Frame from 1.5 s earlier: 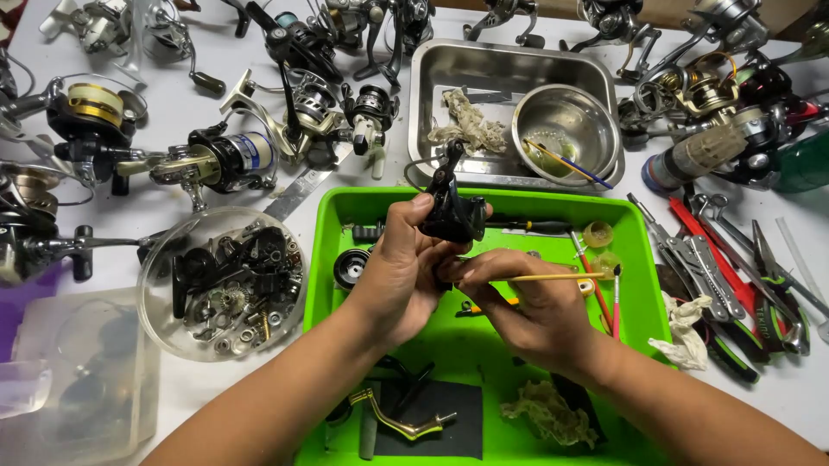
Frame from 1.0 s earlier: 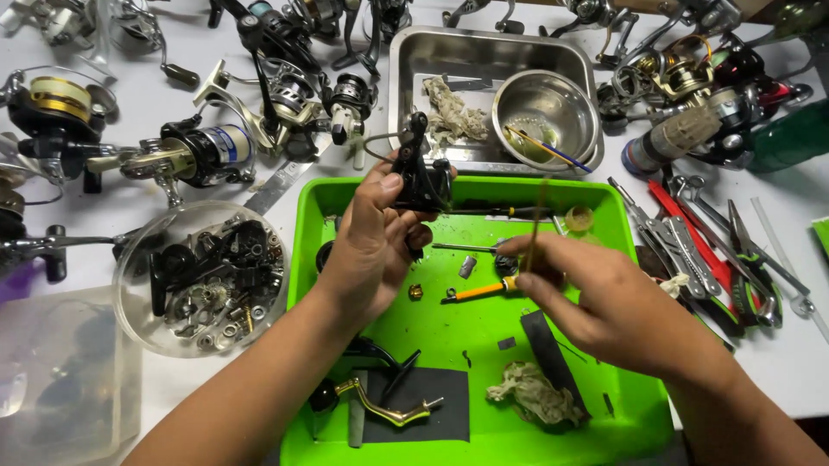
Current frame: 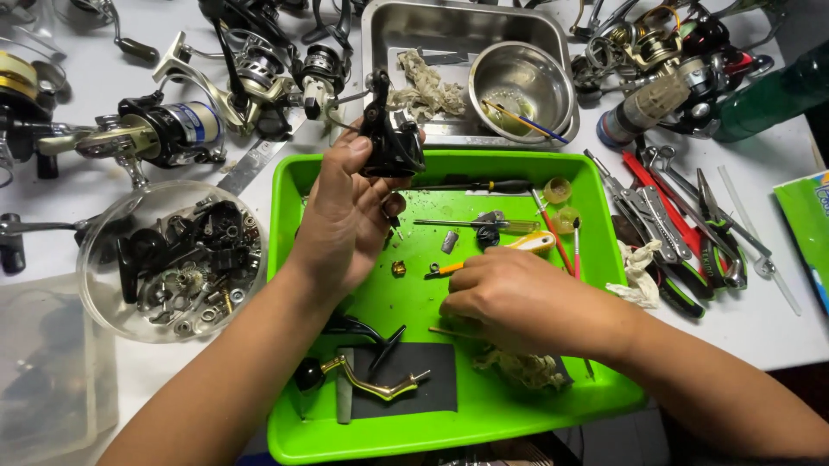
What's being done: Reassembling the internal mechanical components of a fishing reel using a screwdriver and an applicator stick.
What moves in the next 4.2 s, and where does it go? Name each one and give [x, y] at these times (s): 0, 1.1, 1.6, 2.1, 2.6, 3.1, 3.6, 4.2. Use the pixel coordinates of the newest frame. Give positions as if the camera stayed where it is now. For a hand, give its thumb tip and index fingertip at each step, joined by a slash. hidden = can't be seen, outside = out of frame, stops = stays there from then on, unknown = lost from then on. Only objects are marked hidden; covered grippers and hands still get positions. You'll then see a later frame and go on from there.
black reel rotor with bail wire: [389, 138] [443, 166] [442, 172] [460, 182] [464, 190] [462, 179] [460, 182] [452, 194]
left hand: [364, 147]/[380, 129] [447, 187]/[401, 134] [452, 205]/[422, 138] [464, 205]/[439, 157] [473, 210]/[447, 173] [466, 197]/[446, 157] [464, 202]/[440, 128] [472, 231]/[458, 166]
right hand: [472, 319]/[472, 318] [484, 203]/[480, 171] [484, 203]/[483, 169] [503, 208]/[491, 185] [493, 194]/[487, 189] [482, 210]/[479, 194] [477, 213]/[482, 194] [484, 214]/[481, 187]

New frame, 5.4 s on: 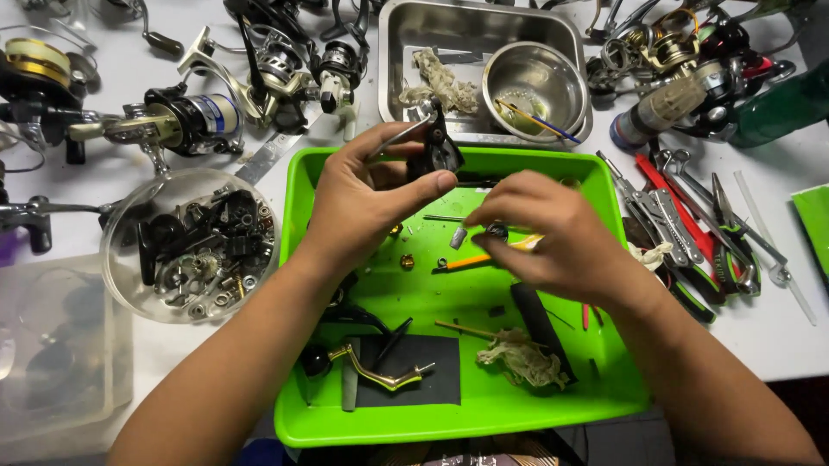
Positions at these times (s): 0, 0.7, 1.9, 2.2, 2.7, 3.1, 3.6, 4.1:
black reel rotor with bail wire: [434, 153] [435, 154] [455, 208] [455, 208] [457, 205] [453, 206] [446, 182] [442, 182]
yellow and white screwdriver: [492, 258] [492, 258] [492, 258] [492, 258] [492, 258] [492, 258] [513, 251] [543, 259]
left hand: [450, 182]/[431, 128] [450, 188]/[431, 133] [474, 233]/[472, 186] [468, 232]/[469, 194] [466, 229]/[470, 196] [465, 226]/[470, 191] [468, 207]/[450, 174] [466, 206]/[448, 172]
right hand: [474, 239]/[472, 225] [468, 328]/[464, 314] [491, 211]/[494, 213] [489, 212]/[493, 218] [488, 210]/[491, 213] [485, 207]/[494, 209] [528, 254]/[532, 241] [567, 271]/[547, 240]

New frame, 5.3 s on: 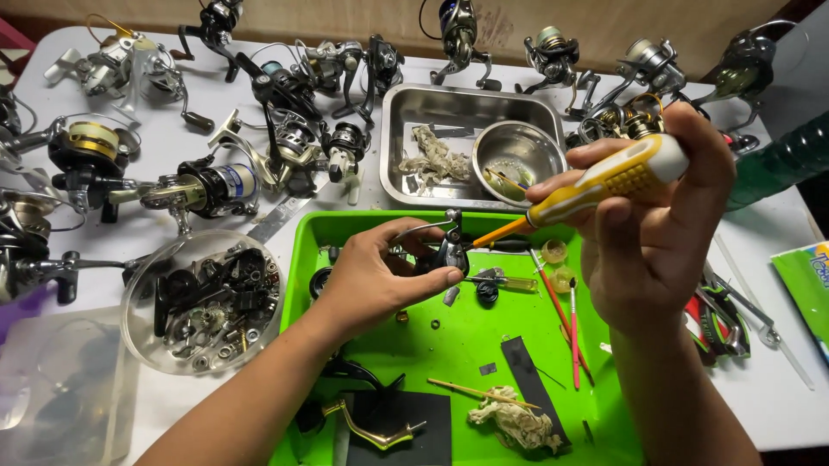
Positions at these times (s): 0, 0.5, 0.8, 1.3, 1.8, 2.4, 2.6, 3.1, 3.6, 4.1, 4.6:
yellow and white screwdriver: [593, 184] [584, 189] [574, 194] [575, 209] [570, 205] [566, 206] [575, 216] [568, 229] [561, 215] [560, 228] [552, 224]
right hand: [613, 207]/[676, 120] [599, 208]/[658, 128] [586, 214]/[645, 140] [553, 237]/[641, 173] [582, 220]/[645, 136] [590, 225]/[650, 146] [600, 245]/[644, 154] [579, 239]/[627, 191] [577, 234]/[625, 155] [562, 247]/[628, 176] [540, 252]/[605, 188]

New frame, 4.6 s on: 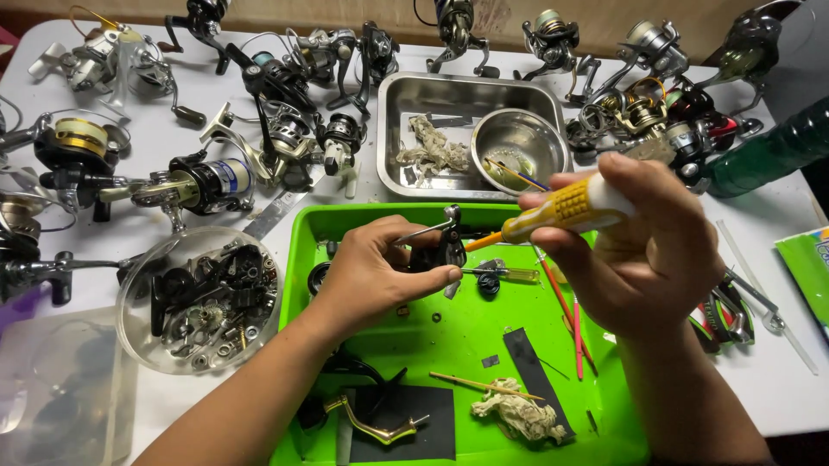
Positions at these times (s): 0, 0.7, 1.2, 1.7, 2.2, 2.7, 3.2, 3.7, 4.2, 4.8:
black reel rotor with bail wire: [438, 250] [442, 245] [439, 244] [442, 280] [439, 304] [436, 304] [445, 316] [446, 316] [445, 317] [445, 325]
yellow and white screwdriver: [557, 214] [576, 196] [602, 182] [600, 266] [566, 338] [564, 335] [572, 347] [572, 346] [564, 349] [560, 358]
left hand: [457, 273]/[443, 251] [456, 270]/[436, 214] [452, 277]/[423, 203] [458, 315]/[456, 249] [458, 337]/[461, 279] [456, 337]/[462, 280] [462, 351]/[472, 292] [464, 351]/[472, 292] [463, 347]/[470, 291] [464, 354]/[474, 301]
right hand: [541, 242]/[610, 174] [575, 218]/[648, 152] [610, 199]/[700, 130] [617, 304]/[630, 247] [579, 355]/[564, 327] [570, 355]/[560, 320] [575, 364]/[574, 337] [575, 370]/[570, 340] [570, 379]/[556, 341] [573, 383]/[547, 356]

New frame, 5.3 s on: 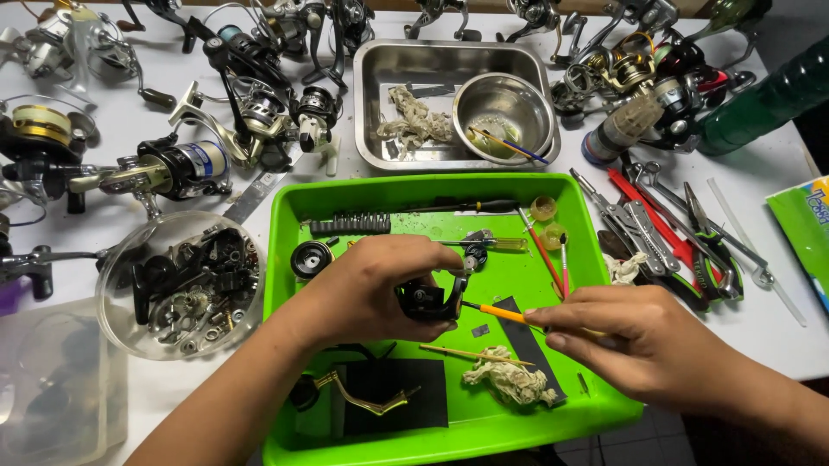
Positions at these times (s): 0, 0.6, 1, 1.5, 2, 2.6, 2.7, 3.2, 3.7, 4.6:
black reel rotor with bail wire: [430, 296] [409, 222] [410, 216] [407, 211] [433, 204] [435, 208] [435, 209] [436, 211] [417, 206] [400, 220]
yellow and white screwdriver: [547, 322] [549, 286] [524, 297] [431, 238] [499, 200] [496, 207] [495, 208] [493, 210] [478, 224] [519, 274]
left hand: [451, 323]/[463, 270] [425, 255]/[391, 184] [418, 240]/[389, 183] [398, 206]/[387, 167] [425, 231]/[427, 174] [426, 227]/[428, 184] [422, 225]/[427, 187] [421, 225]/[428, 190] [435, 229]/[429, 184] [413, 226]/[417, 207]
right hand: [553, 342]/[527, 321] [550, 309]/[527, 273] [526, 318]/[511, 306] [417, 241]/[397, 198] [453, 233]/[447, 158] [448, 238]/[445, 179] [447, 238]/[446, 183] [443, 240]/[446, 187] [429, 241]/[429, 193] [518, 310]/[501, 257]

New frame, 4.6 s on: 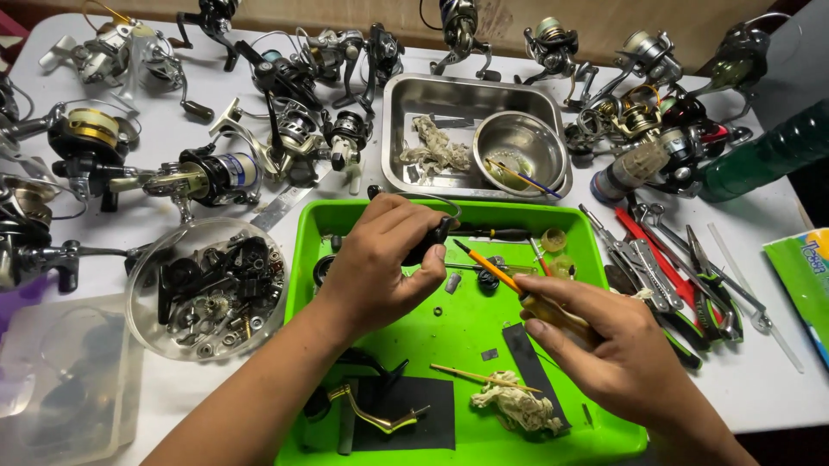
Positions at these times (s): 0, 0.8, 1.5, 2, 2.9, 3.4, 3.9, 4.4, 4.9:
black reel rotor with bail wire: [426, 239] [442, 250] [437, 250] [416, 234] [402, 228] [406, 236] stops
yellow and white screwdriver: [534, 299] [533, 314] [530, 304] [515, 267] [501, 250] [505, 258] stops
left hand: [438, 246]/[442, 229] [446, 262]/[444, 256] [441, 261]/[436, 261] [428, 243]/[419, 230] [416, 236]/[404, 223] [417, 246]/[409, 231] [419, 251]/[405, 237] stops
right hand: [531, 333]/[517, 282] [527, 338]/[515, 293] [530, 312]/[521, 313] [511, 272]/[502, 258] [499, 259]/[493, 241] [503, 266]/[503, 245] [503, 270]/[500, 248] [517, 263]/[505, 237] [509, 264]/[505, 246]

